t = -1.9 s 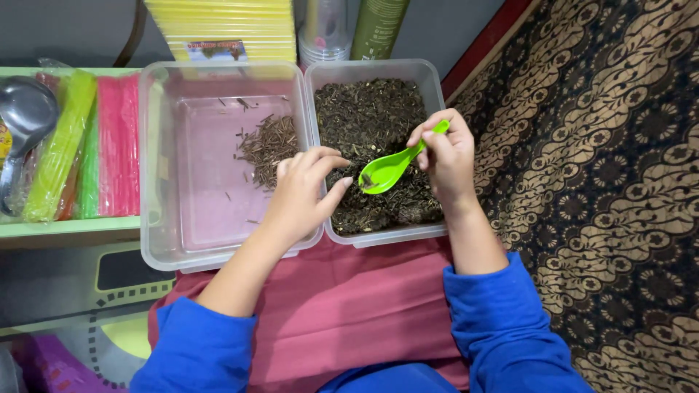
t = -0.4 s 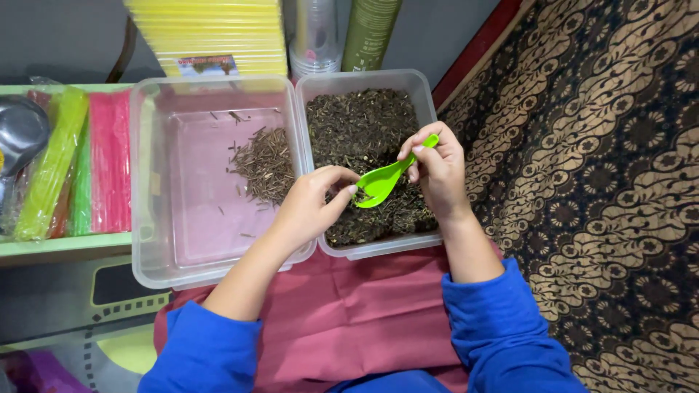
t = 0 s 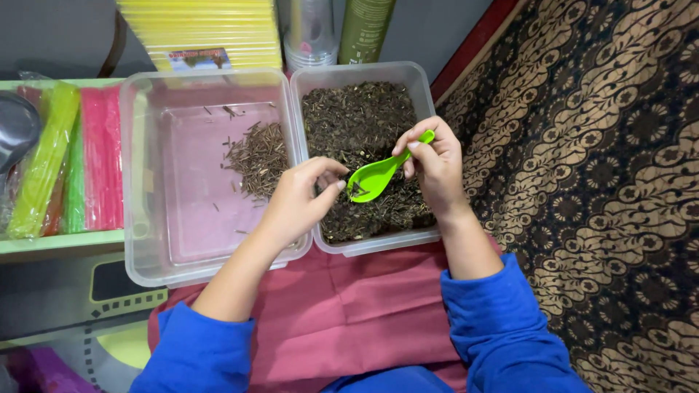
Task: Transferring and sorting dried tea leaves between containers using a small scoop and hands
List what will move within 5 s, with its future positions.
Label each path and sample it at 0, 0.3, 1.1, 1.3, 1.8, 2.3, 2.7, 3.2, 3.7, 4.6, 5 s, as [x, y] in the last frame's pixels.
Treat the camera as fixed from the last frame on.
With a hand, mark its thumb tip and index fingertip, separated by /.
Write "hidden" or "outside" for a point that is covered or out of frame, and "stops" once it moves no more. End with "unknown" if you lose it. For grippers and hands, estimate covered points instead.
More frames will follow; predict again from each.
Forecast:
green plastic spoon: [388, 167] [393, 156] [376, 163] [378, 165] [380, 177] [378, 178] [380, 174] [376, 175] [369, 180] [407, 119] [404, 158]
left hand: [340, 184]/[346, 172] [281, 163]/[291, 148] [338, 184]/[342, 180] [337, 187]/[339, 183] [342, 205]/[343, 200] [341, 204]/[348, 201] [340, 199]/[347, 194] [346, 193]/[349, 183] [351, 187]/[355, 178] [275, 180]/[268, 167] [311, 179]/[294, 145]
right hand: [409, 141]/[413, 137] [416, 135]/[419, 131] [401, 150]/[401, 148] [400, 152]/[400, 150] [398, 159]/[397, 156] [395, 157]/[394, 154] [399, 153]/[398, 149] [375, 175]/[374, 169] [365, 184]/[362, 182] [417, 134]/[402, 132] [411, 143]/[398, 139]

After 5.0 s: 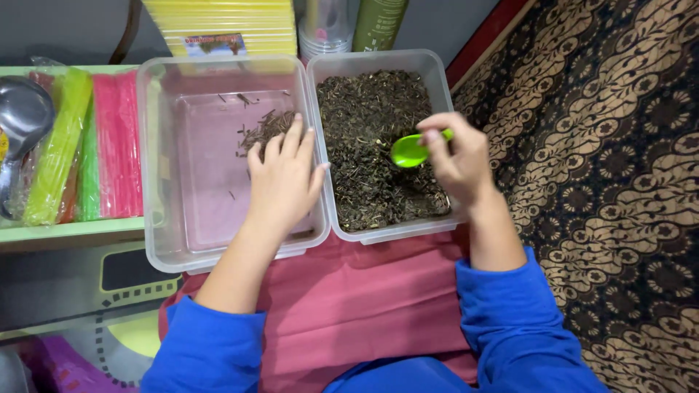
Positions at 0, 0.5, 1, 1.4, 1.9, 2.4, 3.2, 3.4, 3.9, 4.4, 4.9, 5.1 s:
green plastic spoon: [421, 145] [429, 182] [416, 154] [419, 109] [433, 111] [424, 119] [426, 130] [424, 133] [417, 148] [419, 148] stops
left hand: [326, 167]/[309, 133] [348, 181]/[337, 146] [347, 186]/[340, 149] [348, 189]/[342, 152] [347, 191]/[343, 154] [350, 192]/[345, 155] [354, 186]/[351, 151] [363, 182]/[370, 149] [365, 175]/[371, 168] [379, 181]/[381, 170] [379, 175]/[374, 173] [374, 171]/[369, 169]
right hand: [428, 131]/[416, 126] [411, 155]/[413, 161] [425, 118]/[421, 127] [418, 126]/[404, 123] [454, 108]/[444, 106] [440, 114]/[429, 111] [451, 110]/[444, 108] [447, 112]/[442, 110] [438, 128]/[434, 127] [442, 126]/[438, 126] [445, 125]/[441, 126] [447, 124]/[444, 124]

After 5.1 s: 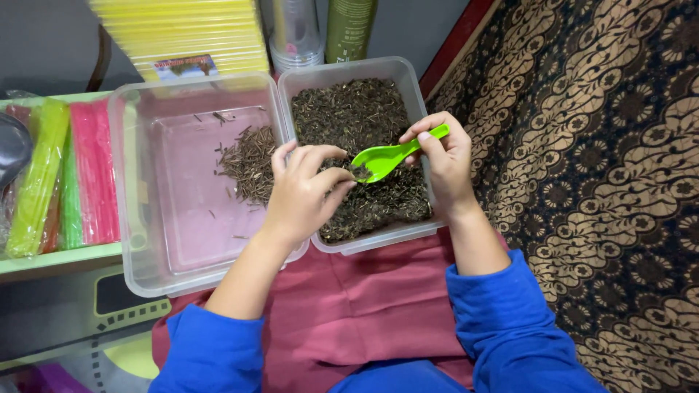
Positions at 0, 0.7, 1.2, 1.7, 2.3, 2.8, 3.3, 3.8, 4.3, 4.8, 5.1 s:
green plastic spoon: [399, 152] [420, 108] [390, 133] [390, 133] [384, 158] [386, 162] [407, 123] [426, 121] [418, 120] [397, 117] [406, 110]
left hand: [351, 181]/[346, 180] [256, 159]/[258, 155] [299, 171]/[296, 159] [298, 171]/[295, 159] [331, 177]/[329, 175] [341, 183]/[335, 188] [338, 182]/[336, 182] [248, 143]/[246, 140] [257, 148]/[231, 135] [281, 151]/[266, 136] [297, 154]/[285, 139]
right hand: [420, 130]/[417, 130] [441, 119]/[426, 115] [404, 130]/[395, 129] [408, 125]/[397, 123] [407, 138]/[400, 141] [407, 141]/[400, 145] [412, 132]/[400, 132] [439, 111]/[430, 108] [430, 112]/[421, 108] [406, 116]/[396, 109] [421, 110]/[408, 102]

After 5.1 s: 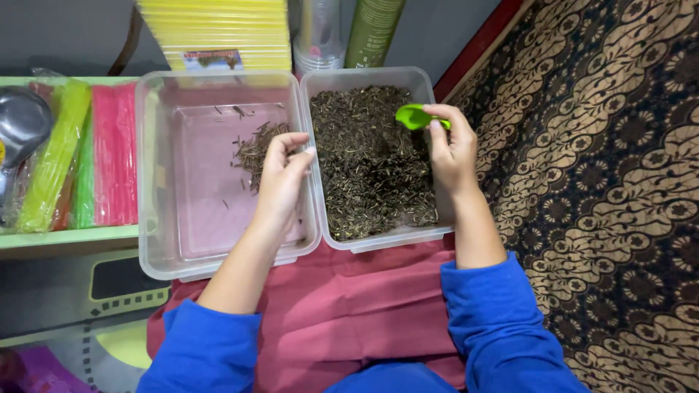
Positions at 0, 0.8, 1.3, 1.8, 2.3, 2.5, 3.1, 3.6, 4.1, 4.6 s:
green plastic spoon: [422, 118] [444, 129] [432, 138] [427, 135] [418, 146] [408, 159] [402, 162] [403, 161] [400, 155] [394, 154]
left hand: [313, 151]/[303, 136] [323, 153]/[317, 138] [333, 163]/[328, 149] [337, 164]/[333, 150] [363, 185]/[368, 165] [361, 187]/[371, 175] [365, 191]/[364, 188] [365, 195]/[365, 191] [365, 190]/[366, 188] [354, 181]/[360, 177]
right hand: [436, 119]/[424, 111] [459, 127]/[454, 125] [444, 127]/[438, 120] [443, 119]/[439, 117] [442, 126]/[440, 122] [431, 135]/[430, 132] [424, 137]/[422, 135] [423, 137]/[420, 133] [416, 133]/[414, 129] [409, 131]/[407, 128]

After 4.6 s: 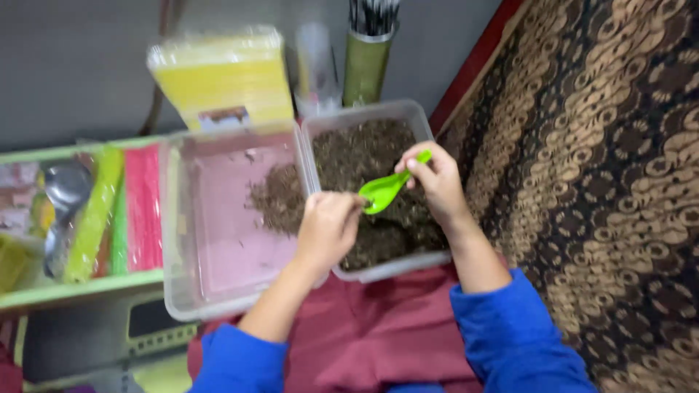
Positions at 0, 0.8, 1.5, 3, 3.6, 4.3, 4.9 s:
green plastic spoon: [394, 183] [408, 166] [407, 140] [381, 162] [379, 165] [382, 168] [385, 167]
left hand: [357, 213]/[362, 209] [356, 210]/[354, 208] [352, 216]/[352, 213] [334, 209]/[334, 203] [348, 206]/[353, 195] [348, 213]/[353, 192] [352, 212]/[353, 191]
right hand: [406, 160]/[404, 158] [424, 144]/[422, 139] [421, 144]/[418, 134] [398, 154]/[388, 148] [393, 159]/[383, 157] [398, 159]/[387, 159] [402, 153]/[393, 152]

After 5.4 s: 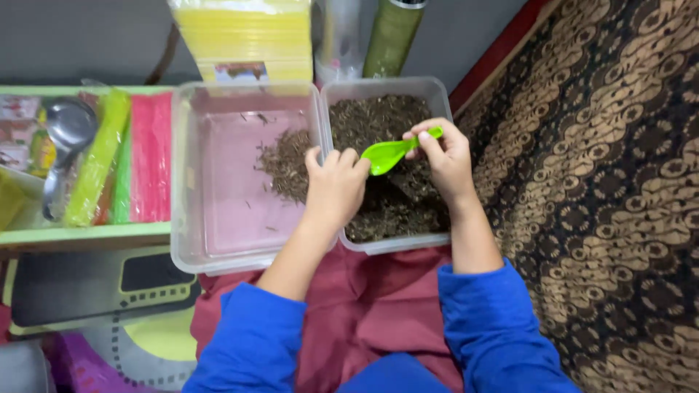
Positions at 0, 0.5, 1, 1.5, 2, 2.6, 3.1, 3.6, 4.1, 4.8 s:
green plastic spoon: [401, 148] [404, 147] [406, 143] [439, 112] [434, 126] [430, 135] [417, 151] [441, 136] [439, 166] [424, 154]
left hand: [361, 175]/[361, 173] [362, 176]/[364, 174] [361, 169]/[360, 164] [291, 164]/[297, 156] [316, 169]/[309, 147] [336, 165]/[332, 146] [374, 169]/[361, 176] [362, 165]/[354, 173] [302, 165]/[282, 156] [359, 156]/[339, 134]
right hand: [422, 131]/[414, 130] [424, 127]/[417, 125] [430, 123]/[424, 122] [441, 121]/[432, 119] [453, 115]/[443, 110] [454, 117]/[447, 117] [446, 130]/[436, 133] [457, 143]/[453, 142] [457, 149]/[448, 146] [444, 137]/[437, 134]

